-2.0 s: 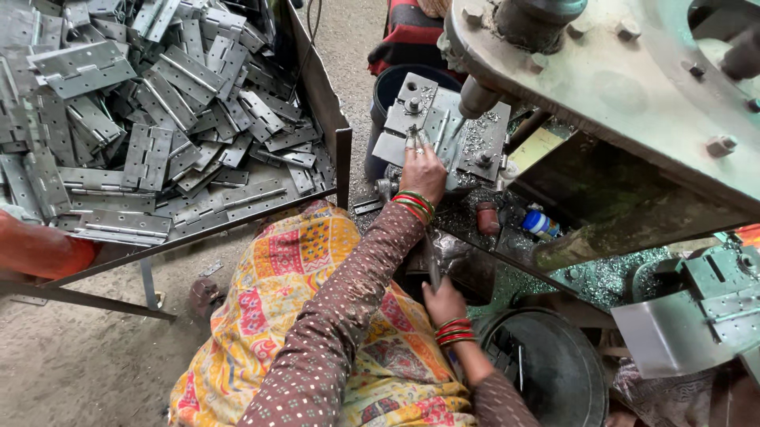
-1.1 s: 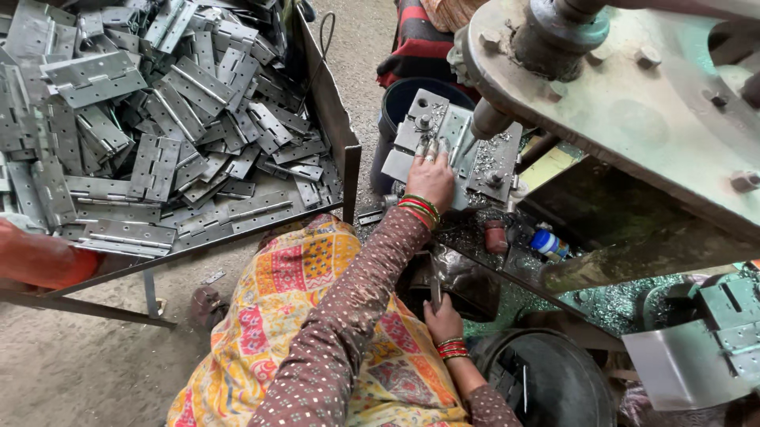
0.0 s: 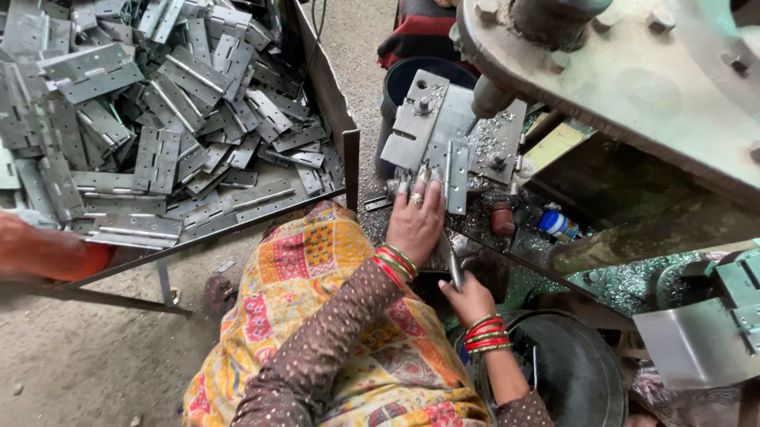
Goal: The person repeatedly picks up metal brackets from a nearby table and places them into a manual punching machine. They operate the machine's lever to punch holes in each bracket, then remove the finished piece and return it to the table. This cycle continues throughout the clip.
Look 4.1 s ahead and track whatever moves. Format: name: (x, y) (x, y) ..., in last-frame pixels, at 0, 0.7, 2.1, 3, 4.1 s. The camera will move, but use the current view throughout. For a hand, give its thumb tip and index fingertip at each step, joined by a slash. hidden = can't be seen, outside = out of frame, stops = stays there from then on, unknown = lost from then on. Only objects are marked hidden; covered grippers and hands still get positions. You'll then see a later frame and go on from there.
steel hinge with holes: (448, 176) (409, 147) (447, 148) (446, 134) (459, 111)
metal machine lever: (452, 263) (449, 264) (447, 269) (440, 272) (440, 277)
left hand: (437, 202)/(437, 183) (447, 168)/(436, 145) (438, 171)/(432, 161) (436, 169)/(432, 161) (449, 144)/(445, 143)

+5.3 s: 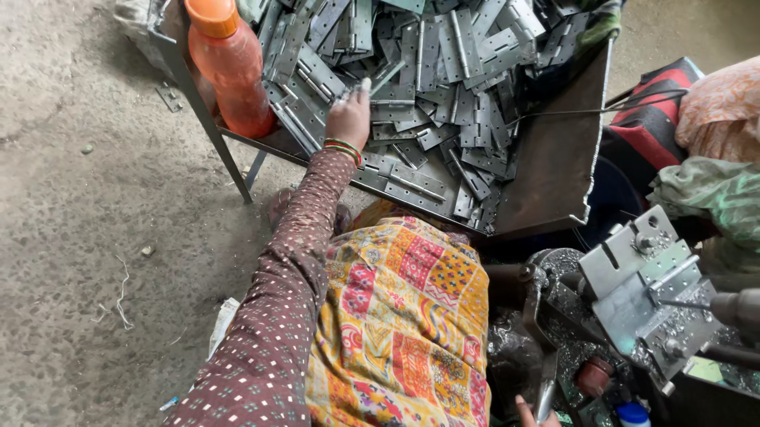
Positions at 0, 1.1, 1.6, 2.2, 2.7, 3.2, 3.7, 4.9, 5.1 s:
steel hinge with holes: (382, 79) (592, 188) (596, 274) (631, 317) (632, 306) (647, 295) (655, 292) (671, 280) (652, 304)
metal machine lever: (546, 389) (535, 380) (529, 374) (541, 386) (497, 365) (516, 376) (519, 378) (508, 378) (526, 376)
left hand: (357, 104)/(359, 82) (541, 200)/(546, 191) (565, 269)/(560, 255) (607, 349)/(605, 318) (607, 327)/(605, 304) (613, 313)/(607, 299) (617, 309)/(614, 297) (634, 292)/(623, 288) (615, 326)/(612, 316)
right hand: (516, 377)/(520, 390) (514, 390)/(517, 409) (509, 385)/(513, 399) (523, 395)/(533, 406) (482, 376)/(490, 386) (495, 388)/(502, 400) (496, 391)/(505, 405) (490, 383)/(496, 394) (506, 388)/(513, 402)

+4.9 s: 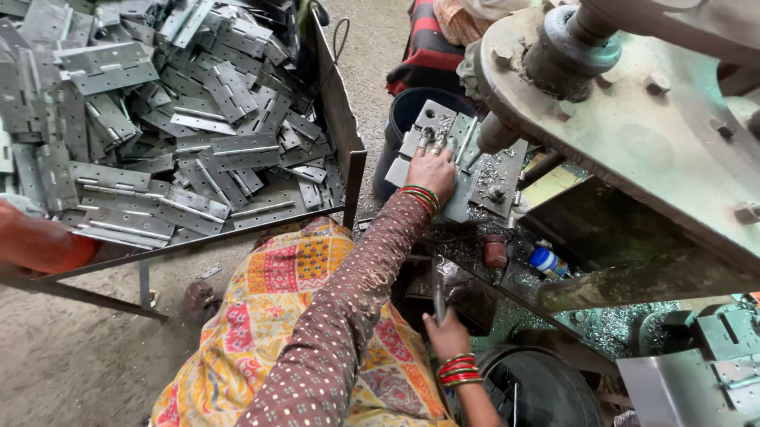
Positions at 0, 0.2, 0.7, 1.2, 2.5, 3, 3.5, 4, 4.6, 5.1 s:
steel hinge with holes: (463, 141) (454, 168) (473, 166) (431, 166) (447, 165) (448, 169) (454, 154) (457, 157) (464, 143) (467, 133)
metal machine lever: (438, 295) (442, 284) (446, 284) (443, 284) (431, 283) (427, 287) (443, 280) (443, 290) (441, 290) (434, 291)
left hand: (448, 167)/(444, 169) (443, 201)/(440, 195) (471, 178)/(463, 171) (436, 187)/(411, 163) (434, 194)/(430, 188) (439, 198)/(435, 194) (447, 185)/(440, 185) (446, 186)/(440, 181) (450, 171)/(445, 169) (454, 172)/(452, 166)

